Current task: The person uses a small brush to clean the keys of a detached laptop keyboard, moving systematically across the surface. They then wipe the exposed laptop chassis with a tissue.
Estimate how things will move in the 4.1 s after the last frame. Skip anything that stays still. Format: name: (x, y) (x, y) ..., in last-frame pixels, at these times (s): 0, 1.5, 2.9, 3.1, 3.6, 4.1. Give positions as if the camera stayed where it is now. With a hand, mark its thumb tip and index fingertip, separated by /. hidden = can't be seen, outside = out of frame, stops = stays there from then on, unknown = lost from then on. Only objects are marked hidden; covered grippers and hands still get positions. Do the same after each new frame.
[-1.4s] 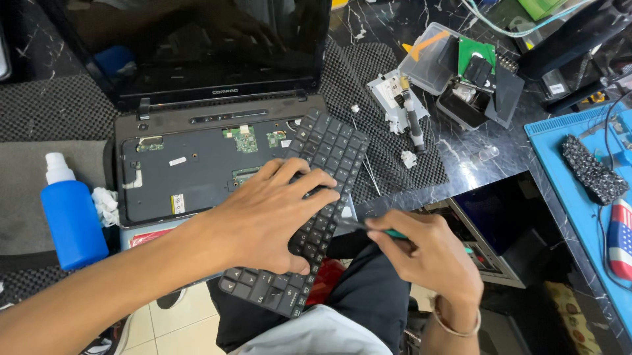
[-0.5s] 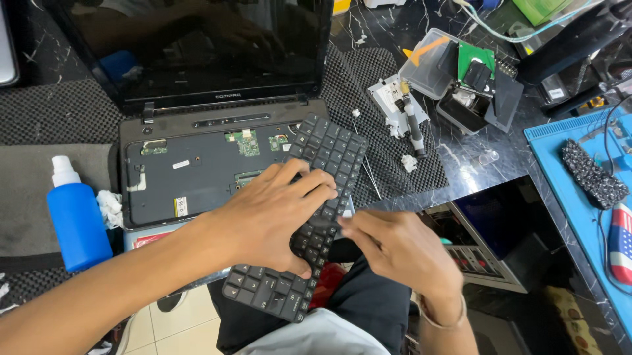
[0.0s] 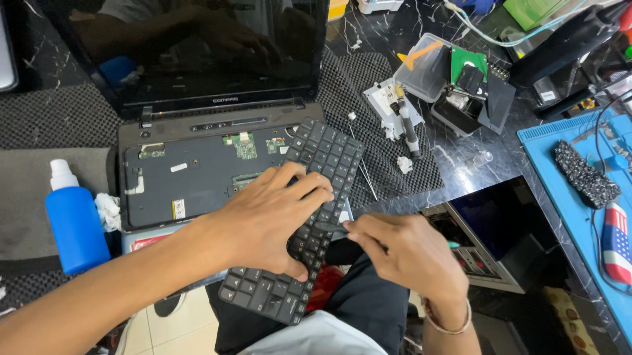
black laptop keyboard: (291, 222) (286, 231) (285, 243) (282, 251) stops
small green-handled brush: (383, 235) (397, 235) (392, 232) (377, 229) (397, 231) (401, 232)
left hand: (303, 281)/(326, 199) (305, 287)/(319, 207) (306, 305)/(329, 194) (297, 312)/(329, 205) (301, 291)/(328, 207) (299, 298)/(322, 210)
right hand: (354, 235)/(358, 237) (369, 238)/(367, 235) (363, 237)/(363, 235) (350, 234)/(350, 229) (366, 236)/(368, 233) (369, 236)/(373, 236)

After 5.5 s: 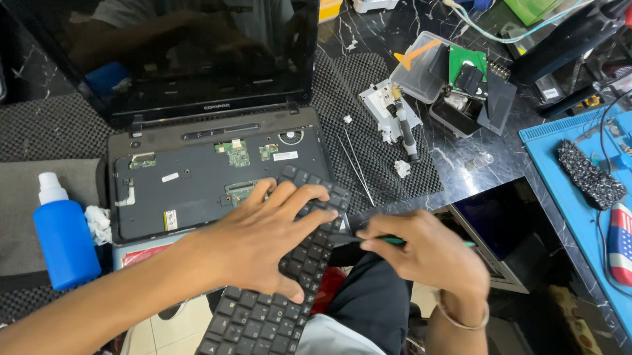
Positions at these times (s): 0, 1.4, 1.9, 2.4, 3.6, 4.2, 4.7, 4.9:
black laptop keyboard: (273, 278) (257, 283) (255, 286) (250, 295) stops
small green-handled brush: (395, 240) (402, 238) (395, 234) (392, 225) (400, 221) (392, 202) (376, 189) (378, 193)
left hand: (299, 302)/(330, 214) (277, 323)/(319, 210) (274, 326)/(322, 213) (277, 332)/(316, 213) (278, 326)/(308, 208) (279, 330)/(305, 208) (271, 331)/(309, 217) (321, 348)/(314, 226)
right hand: (361, 245)/(365, 246) (369, 243)/(372, 241) (364, 238)/(370, 243) (363, 227)/(368, 232) (370, 222)/(372, 223) (362, 206)/(366, 209) (368, 199)/(349, 205) (366, 203)/(347, 211)

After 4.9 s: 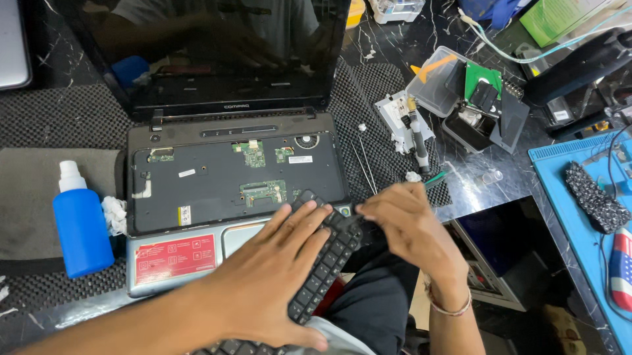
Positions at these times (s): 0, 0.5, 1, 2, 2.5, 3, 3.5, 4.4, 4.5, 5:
black laptop keyboard: (259, 296) (255, 254) (238, 237) (230, 230) stops
small green-handled brush: (391, 202) (409, 211) (393, 227) (410, 226) (399, 226) (390, 218) (386, 222) (380, 208) (374, 209) (370, 200)
left hand: (327, 353)/(326, 231) (302, 301)/(344, 237) (316, 268)/(324, 233) (304, 275)/(306, 246) (301, 275)/(303, 247) (301, 279)/(302, 246) (301, 278)/(301, 247) (302, 277)/(307, 239) stops
right hand: (378, 211)/(359, 218) (391, 214)/(381, 209) (370, 227)/(364, 220) (380, 227)/(378, 227) (372, 226)/(368, 227) (360, 221)/(362, 228) (357, 224)/(363, 235) (362, 219)/(347, 222) (355, 223)/(341, 229) (355, 211)/(342, 220)

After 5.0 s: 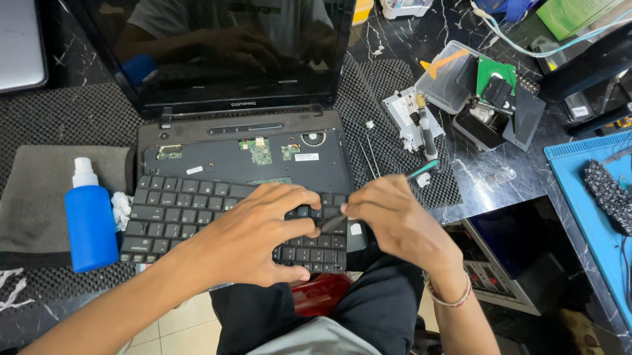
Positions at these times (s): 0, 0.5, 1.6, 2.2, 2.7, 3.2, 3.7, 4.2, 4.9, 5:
black laptop keyboard: (235, 225) (236, 225) (242, 233) (248, 246) (247, 245) (248, 226) (250, 228) (248, 227) (237, 239) (237, 238)
small green-handled brush: (377, 197) (377, 184) (371, 239) (360, 236) (363, 232) (384, 219) (380, 220) (412, 217) (378, 222) (393, 218)
left hand: (305, 275)/(309, 237) (304, 273)/(309, 239) (321, 267)/(314, 227) (329, 254)/(317, 210) (327, 252)/(316, 208) (314, 270)/(323, 233) (313, 273)/(322, 230) (310, 270)/(322, 231) (300, 289)/(310, 252) (300, 289)/(309, 252)
right hand: (362, 208)/(348, 217) (360, 196)/(347, 200) (355, 239)/(356, 216) (354, 246)/(346, 204) (358, 250)/(349, 208) (387, 237)/(361, 203) (401, 226)/(352, 208) (423, 225)/(403, 211) (367, 201)/(381, 230) (380, 197)/(391, 232)

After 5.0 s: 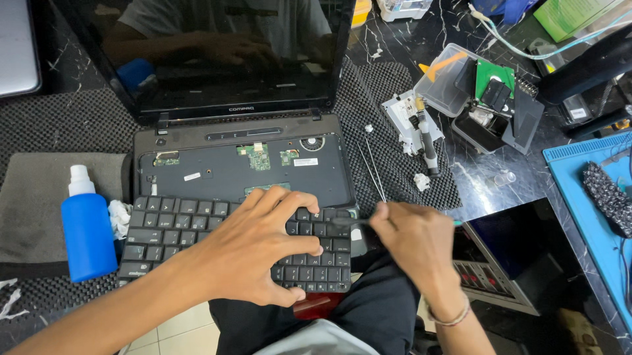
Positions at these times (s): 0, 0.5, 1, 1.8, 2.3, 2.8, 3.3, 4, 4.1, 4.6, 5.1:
small green-handled brush: (393, 223) (393, 221) (408, 218) (407, 220) (417, 217) (389, 218) (369, 226) (372, 223) (373, 221) (382, 231) (394, 234)
right hand: (379, 202)/(391, 237) (385, 197)/(397, 234) (392, 199)/(415, 237) (390, 201)/(421, 230) (401, 197)/(430, 232) (367, 225)/(376, 228) (358, 227)/(344, 207) (364, 222)/(345, 210) (357, 224)/(344, 208) (370, 232)/(368, 228) (375, 235)/(380, 243)

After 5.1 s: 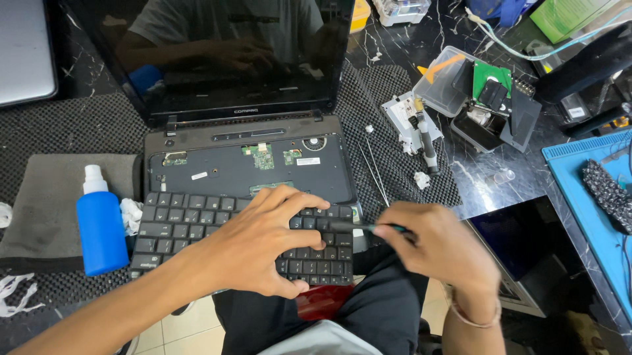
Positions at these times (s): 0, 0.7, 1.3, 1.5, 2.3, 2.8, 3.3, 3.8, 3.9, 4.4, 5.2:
black laptop keyboard: (243, 240) (265, 225) (270, 209) (276, 212) (312, 206) (309, 203) (313, 209) stops
small green-handled brush: (395, 229) (390, 214) (394, 207) (393, 213) (395, 243) (414, 225) (414, 226) (420, 224) (401, 229) (409, 229) (409, 229)
left hand: (304, 289)/(314, 253) (290, 273)/(311, 229) (310, 280)/(309, 234) (318, 284)/(318, 236) (340, 276)/(352, 217) (344, 267)/(348, 210) (347, 277)/(349, 200) (347, 277)/(350, 199) (346, 278)/(350, 200) (346, 281)/(346, 192) (347, 280)/(346, 190)
right hand: (376, 230)/(382, 238) (385, 214)/(376, 213) (392, 214)/(373, 218) (379, 223)/(371, 221) (387, 245)/(377, 249) (403, 228)/(394, 228) (404, 227)/(393, 229) (407, 227)/(397, 228) (391, 233)/(379, 235) (400, 231)/(388, 233) (405, 231)/(385, 235)

